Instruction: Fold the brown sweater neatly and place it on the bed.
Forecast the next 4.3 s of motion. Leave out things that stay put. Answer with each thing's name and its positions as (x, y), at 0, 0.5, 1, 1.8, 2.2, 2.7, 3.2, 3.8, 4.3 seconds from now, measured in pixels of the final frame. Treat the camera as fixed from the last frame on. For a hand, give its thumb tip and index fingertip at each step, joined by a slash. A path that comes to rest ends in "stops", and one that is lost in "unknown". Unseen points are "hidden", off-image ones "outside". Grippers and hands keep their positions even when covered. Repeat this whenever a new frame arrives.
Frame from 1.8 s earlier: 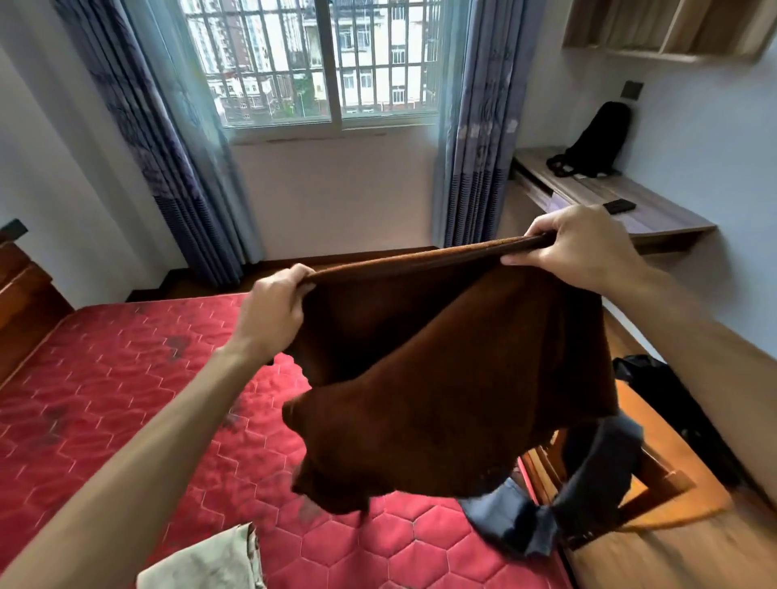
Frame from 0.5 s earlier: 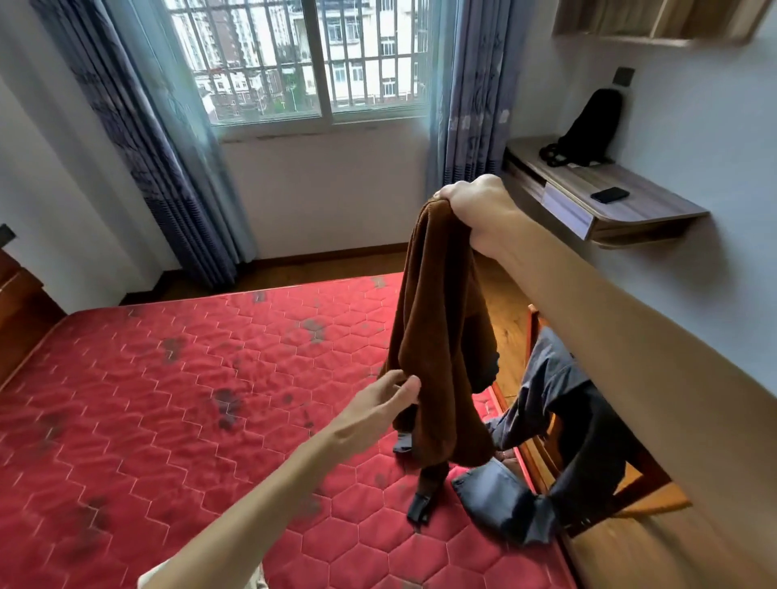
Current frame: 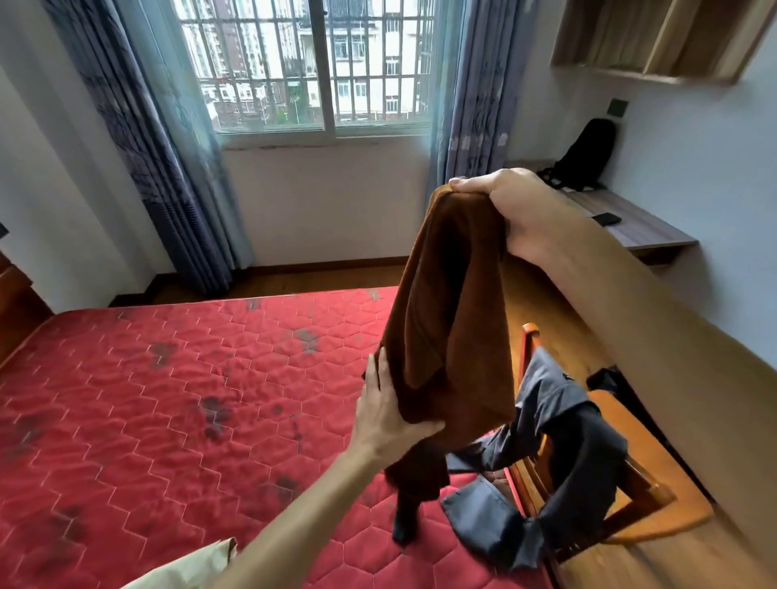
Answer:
brown sweater with gray trim: (447, 334) (444, 366) (382, 386) (359, 406) (359, 395) (350, 506) outside (331, 545) (328, 549)
left hand: (445, 423)/(385, 350) (332, 307)/(354, 299) (384, 257)/(382, 269) (341, 421)/(331, 387) (231, 373)/(245, 367) (225, 457)/(208, 489) (229, 527)/(237, 544) (265, 469)/(262, 480) (245, 561)/(232, 538)
right hand: (451, 188)/(448, 194) (518, 247)/(516, 253) (393, 316)/(397, 269) (364, 243)/(355, 234) (475, 274)/(458, 269) (491, 403)/(490, 421) (432, 465)/(438, 490) (369, 447)/(375, 446) outside/(314, 555)

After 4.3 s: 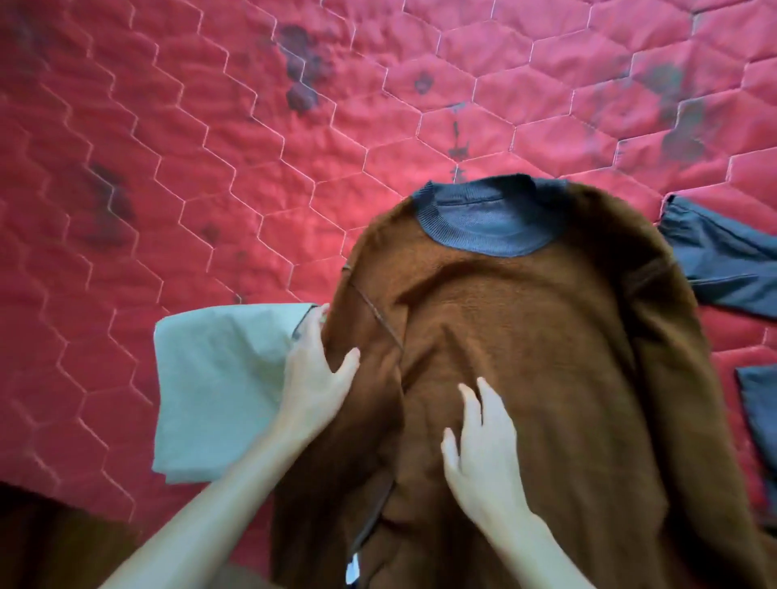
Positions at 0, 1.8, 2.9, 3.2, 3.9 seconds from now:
brown sweater with gray trim: (510, 389) (268, 351) (465, 404) (501, 414) (523, 418)
right hand: (451, 421)/(469, 370) (59, 392)/(79, 387) unknown

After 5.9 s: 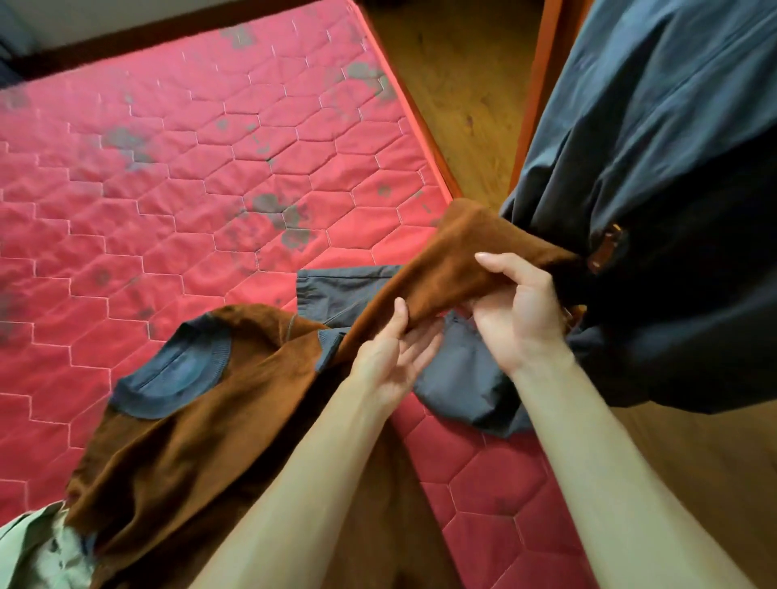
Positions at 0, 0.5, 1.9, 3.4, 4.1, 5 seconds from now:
brown sweater with gray trim: (261, 437) (238, 459) (240, 502) outside outside (226, 472)
left hand: (409, 302)/(418, 318) (377, 333)/(382, 333) (93, 515)/(54, 506) outside outside (187, 473)/(177, 439)
right hand: (471, 247)/(473, 224) (422, 206)/(449, 137) (273, 488)/(264, 454) outside outside (305, 414)/(358, 376)

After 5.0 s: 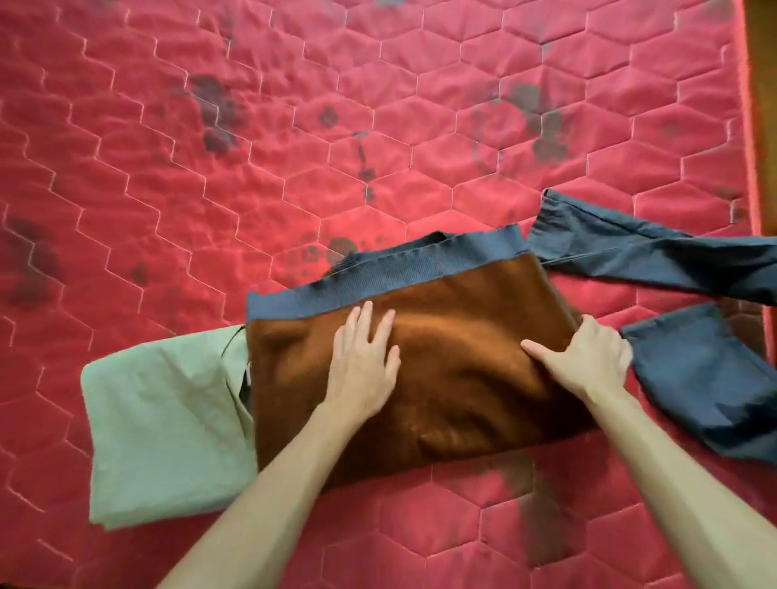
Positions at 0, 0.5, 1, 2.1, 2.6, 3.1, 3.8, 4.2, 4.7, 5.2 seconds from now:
brown sweater with gray trim: (419, 364) (426, 367) (330, 344) (414, 377) (292, 393) (146, 426) (180, 417) (180, 420) (148, 410) (161, 459)
left hand: (394, 351)/(386, 315) (445, 337)/(429, 315) (275, 316)/(297, 326) (371, 389)/(322, 385) (185, 438)/(220, 405) (85, 471)/(62, 455) (162, 385)/(153, 349) (113, 367)/(51, 373) (62, 395)/(52, 365) (95, 505)/(93, 485)
right hand: (523, 344)/(587, 330) (528, 369)/(527, 366) (247, 404)/(286, 377) (439, 406)/(443, 397) (342, 413)/(318, 374) (179, 436)/(201, 398) (176, 395)/(176, 354) (183, 348)/(225, 301) (170, 341)/(178, 328) (238, 407)/(213, 433)

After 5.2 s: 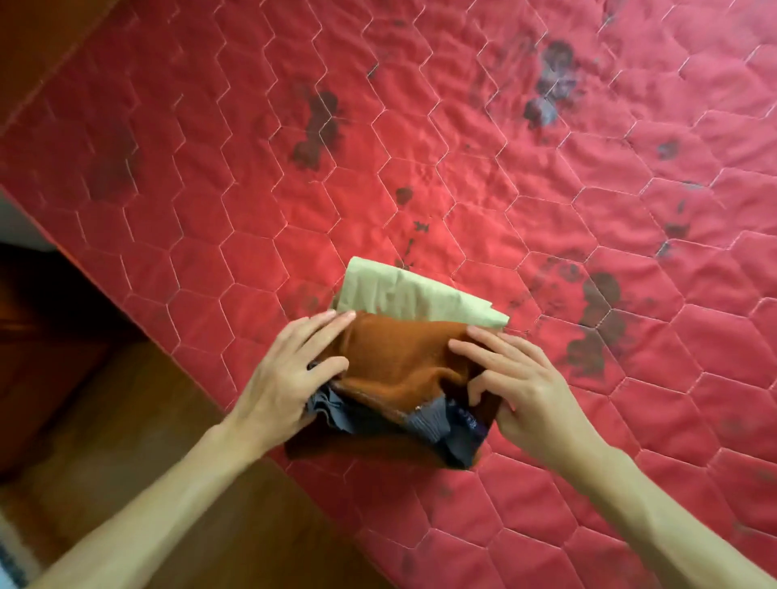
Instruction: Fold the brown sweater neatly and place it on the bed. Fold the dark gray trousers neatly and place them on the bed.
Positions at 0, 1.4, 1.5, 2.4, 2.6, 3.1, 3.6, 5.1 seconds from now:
brown sweater with gray trim: (395, 383) (408, 291) (395, 261) (388, 333) (397, 323) (401, 349) (409, 349) (409, 349)
left hand: (326, 382)/(337, 367) (310, 340)/(299, 280) (322, 311)/(330, 284) (326, 347)/(307, 347) (342, 319)/(306, 304) (328, 341)/(310, 353) (399, 323)/(387, 272) outside
right hand: (505, 395)/(478, 404) (451, 353)/(469, 270) (475, 359)/(487, 290) (458, 402)/(458, 415) (455, 358)/(445, 348) (426, 409)/(457, 397) (424, 332)/(453, 291) outside

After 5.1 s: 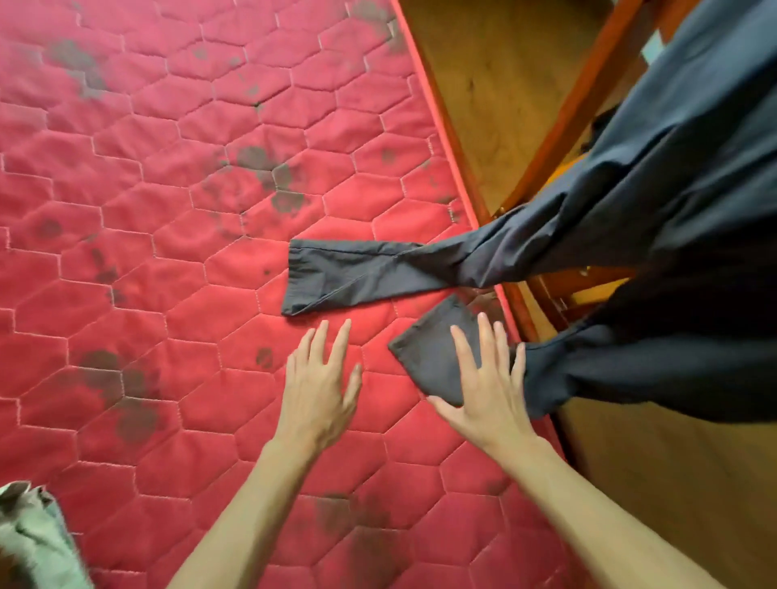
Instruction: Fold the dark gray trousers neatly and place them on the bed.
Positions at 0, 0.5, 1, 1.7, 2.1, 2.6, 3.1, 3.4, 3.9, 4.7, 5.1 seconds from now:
dark gray trousers: (656, 243) (759, 246) outside hidden hidden hidden hidden hidden hidden hidden hidden
left hand: (356, 366)/(345, 329) (574, 390)/(533, 336) outside unknown
right hand: (431, 407)/(458, 333) (538, 447)/(529, 450) outside unknown

